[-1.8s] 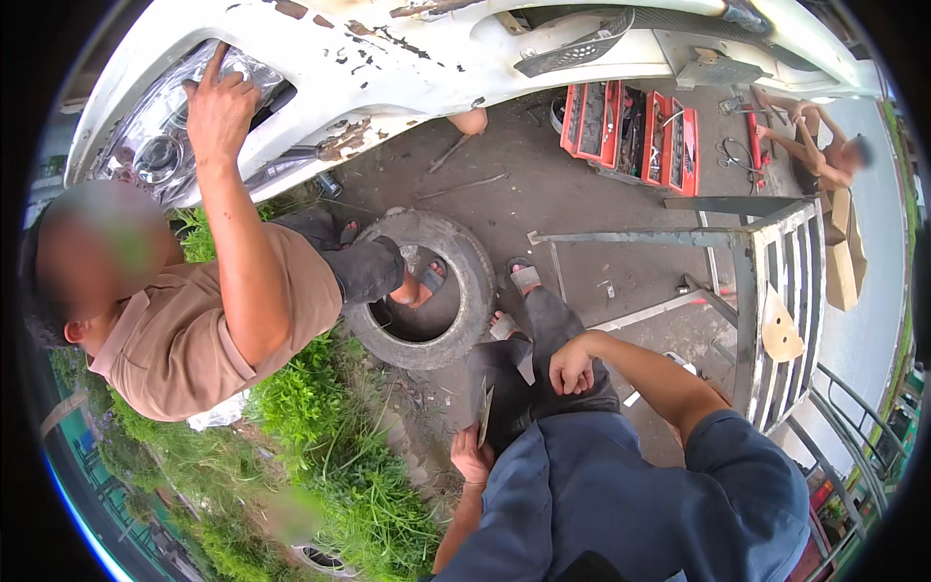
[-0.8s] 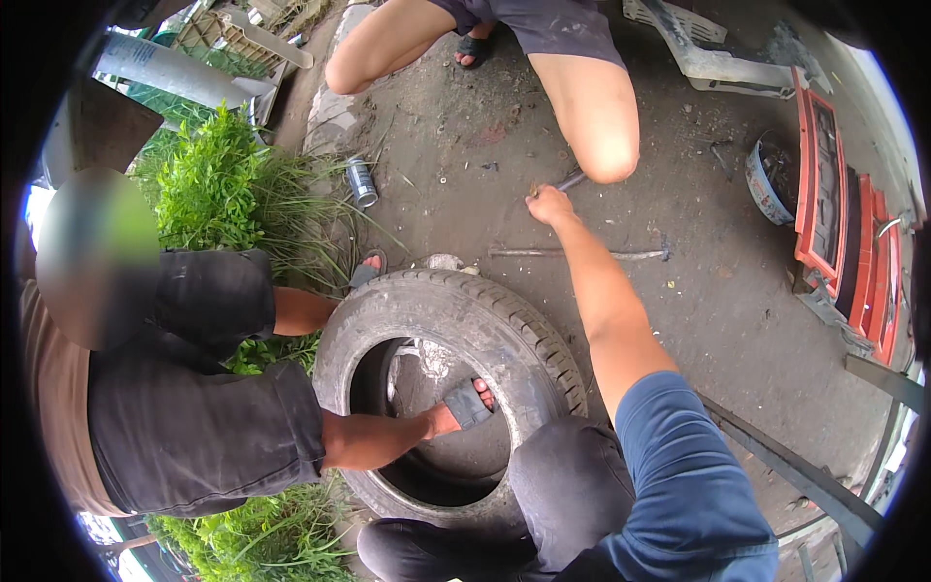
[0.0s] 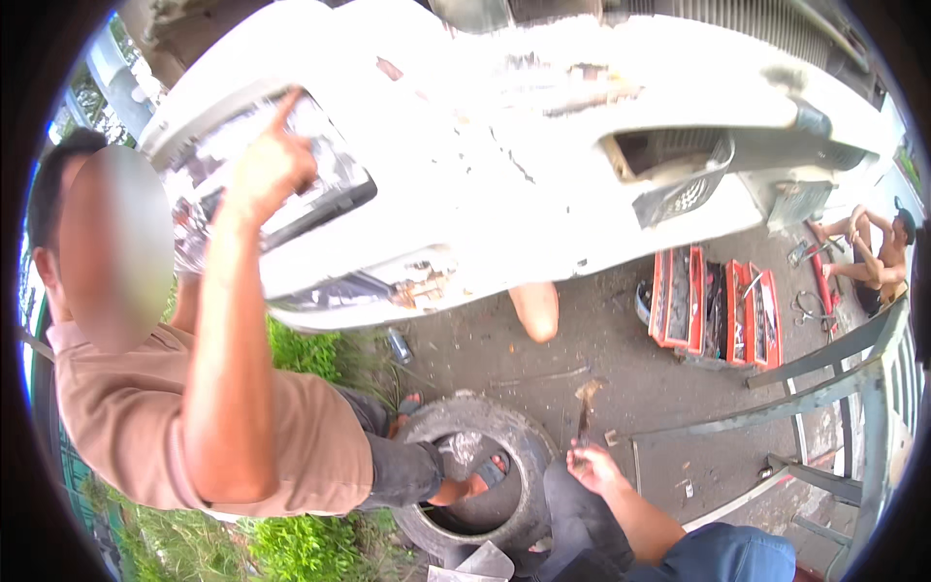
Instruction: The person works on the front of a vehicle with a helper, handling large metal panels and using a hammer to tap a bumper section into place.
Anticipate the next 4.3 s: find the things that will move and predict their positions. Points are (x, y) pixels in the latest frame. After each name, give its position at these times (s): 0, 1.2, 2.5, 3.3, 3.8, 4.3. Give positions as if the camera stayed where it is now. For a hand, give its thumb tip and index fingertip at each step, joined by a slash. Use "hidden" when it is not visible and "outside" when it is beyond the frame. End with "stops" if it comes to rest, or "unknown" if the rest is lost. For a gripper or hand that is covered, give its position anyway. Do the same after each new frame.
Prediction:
left hand: (448, 553)/(441, 538) (298, 172)/(352, 147) (301, 175)/(351, 147) (302, 175)/(353, 147) (300, 229)/(357, 217) (281, 266)/(340, 272)

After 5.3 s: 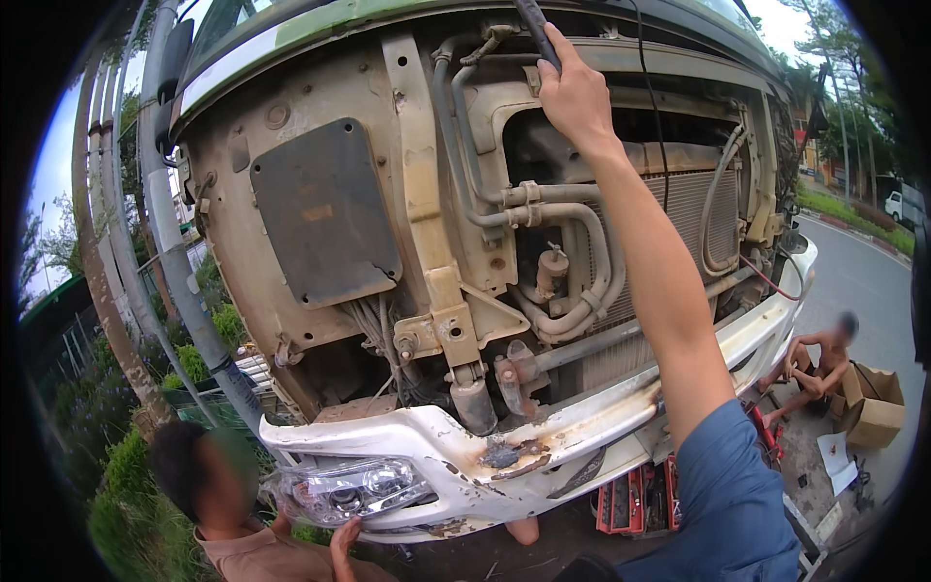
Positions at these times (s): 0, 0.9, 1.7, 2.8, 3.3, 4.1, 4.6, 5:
hammer with dark handle: (535, 25) outside (570, 566) stops
grey metal sheet with yellowish putty stains: hidden outside outside outside (627, 553) hidden hidden hidden
dark grey metal sheet with rounded corner: hidden hidden hidden outside (644, 552) hidden hidden hidden
right hand: (551, 65)/(558, 32) outside outside outside (641, 572)/(647, 558) (665, 555)/(671, 530) (691, 520)/(693, 505) (714, 516)/(715, 507)

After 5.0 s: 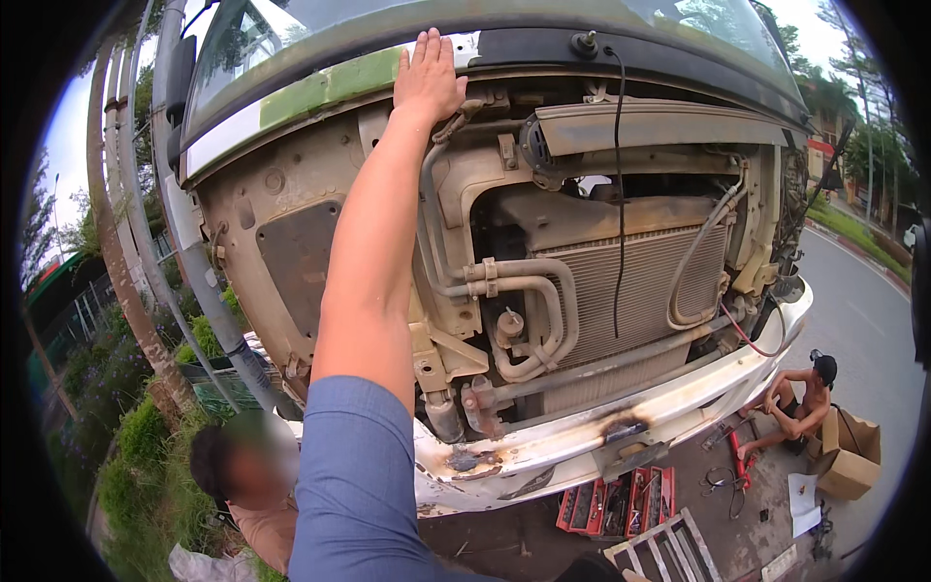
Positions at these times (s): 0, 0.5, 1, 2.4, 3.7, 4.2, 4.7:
grey metal sheet with yellowish putty stains: hidden hidden hidden (505, 522) (523, 524) (526, 512) (513, 517)
dark grey metal sheet with rounded corner: hidden hidden hidden (544, 544) (609, 528) (613, 525) (601, 515)
left hand: (460, 73)/(441, 36) (459, 79)/(449, 45) (468, 72)/(457, 49) (491, 527)/(484, 519) (500, 534)/(497, 521) (506, 529)/(502, 510) (496, 529)/(488, 513)
right hand: (626, 546)/(633, 537) (633, 556)/(637, 549) (617, 580)/(619, 576) (551, 552)/(548, 539) (614, 540)/(618, 531) (620, 539)/(627, 530) (615, 535)/(619, 524)

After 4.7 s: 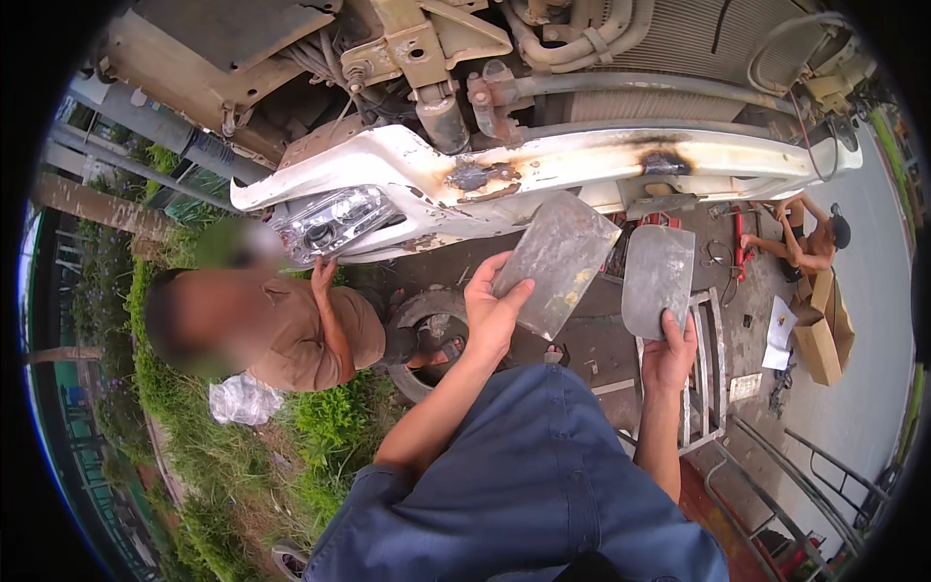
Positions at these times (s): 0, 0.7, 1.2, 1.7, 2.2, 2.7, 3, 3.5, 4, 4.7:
grey metal sheet with yellowish putty stains: (557, 265) (486, 258) (513, 271) (525, 288) (491, 282) (489, 280) (495, 277) (500, 271) (504, 264) (490, 266)
dark grey metal sheet with rounded corner: (658, 281) (614, 239) (596, 291) (599, 285) (582, 267) (586, 262) (589, 255) (604, 249) (615, 232) (595, 251)
left hand: (534, 281)/(523, 257) (498, 286)/(487, 258) (524, 294)/(516, 270) (532, 301)/(528, 284) (499, 301)/(488, 282) (491, 293)/(475, 277) (497, 289)/(481, 274) (502, 280)/(484, 264) (507, 275)/(488, 259) (489, 271)/(465, 259)
right hand: (671, 314)/(675, 299) (641, 259)/(649, 240) (620, 250)/(608, 256) (625, 245)/(619, 251) (605, 249)/(596, 240) (606, 251)/(612, 231) (617, 254)/(617, 236) (631, 247)/(634, 231) (627, 243)/(630, 223) (601, 275)/(597, 258)

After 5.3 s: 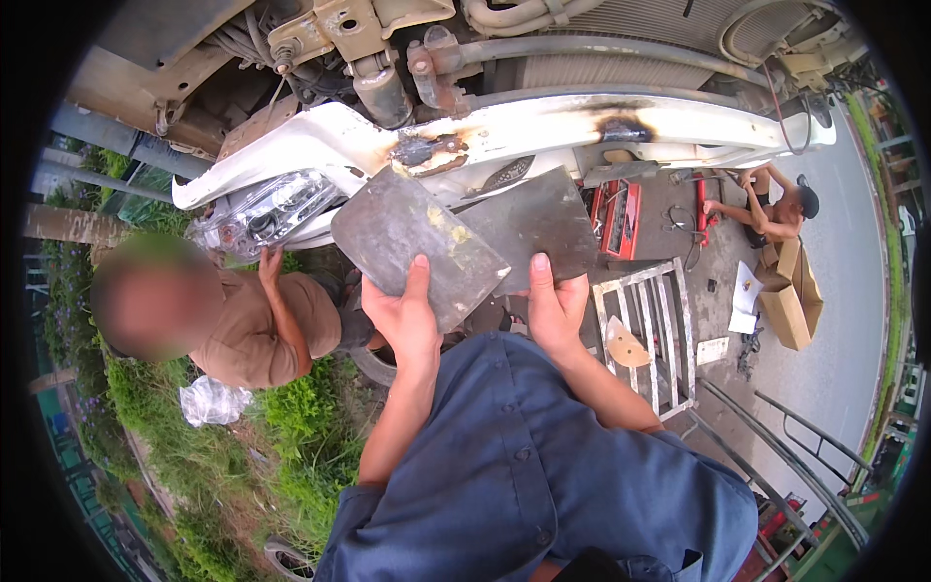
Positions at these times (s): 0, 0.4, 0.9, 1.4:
grey metal sheet with yellowish putty stains: (420, 246) (422, 246) (430, 258) (401, 249)
dark grey metal sheet with rounded corner: (529, 231) (509, 246) (527, 241) (486, 296)
left hand: (421, 257)/(396, 241) (423, 258)/(400, 240) (427, 264)/(407, 249) (401, 253)/(379, 237)
right hand: (539, 259)/(534, 240) (534, 265)/(533, 232) (552, 261)/(548, 231) (517, 282)/(510, 258)

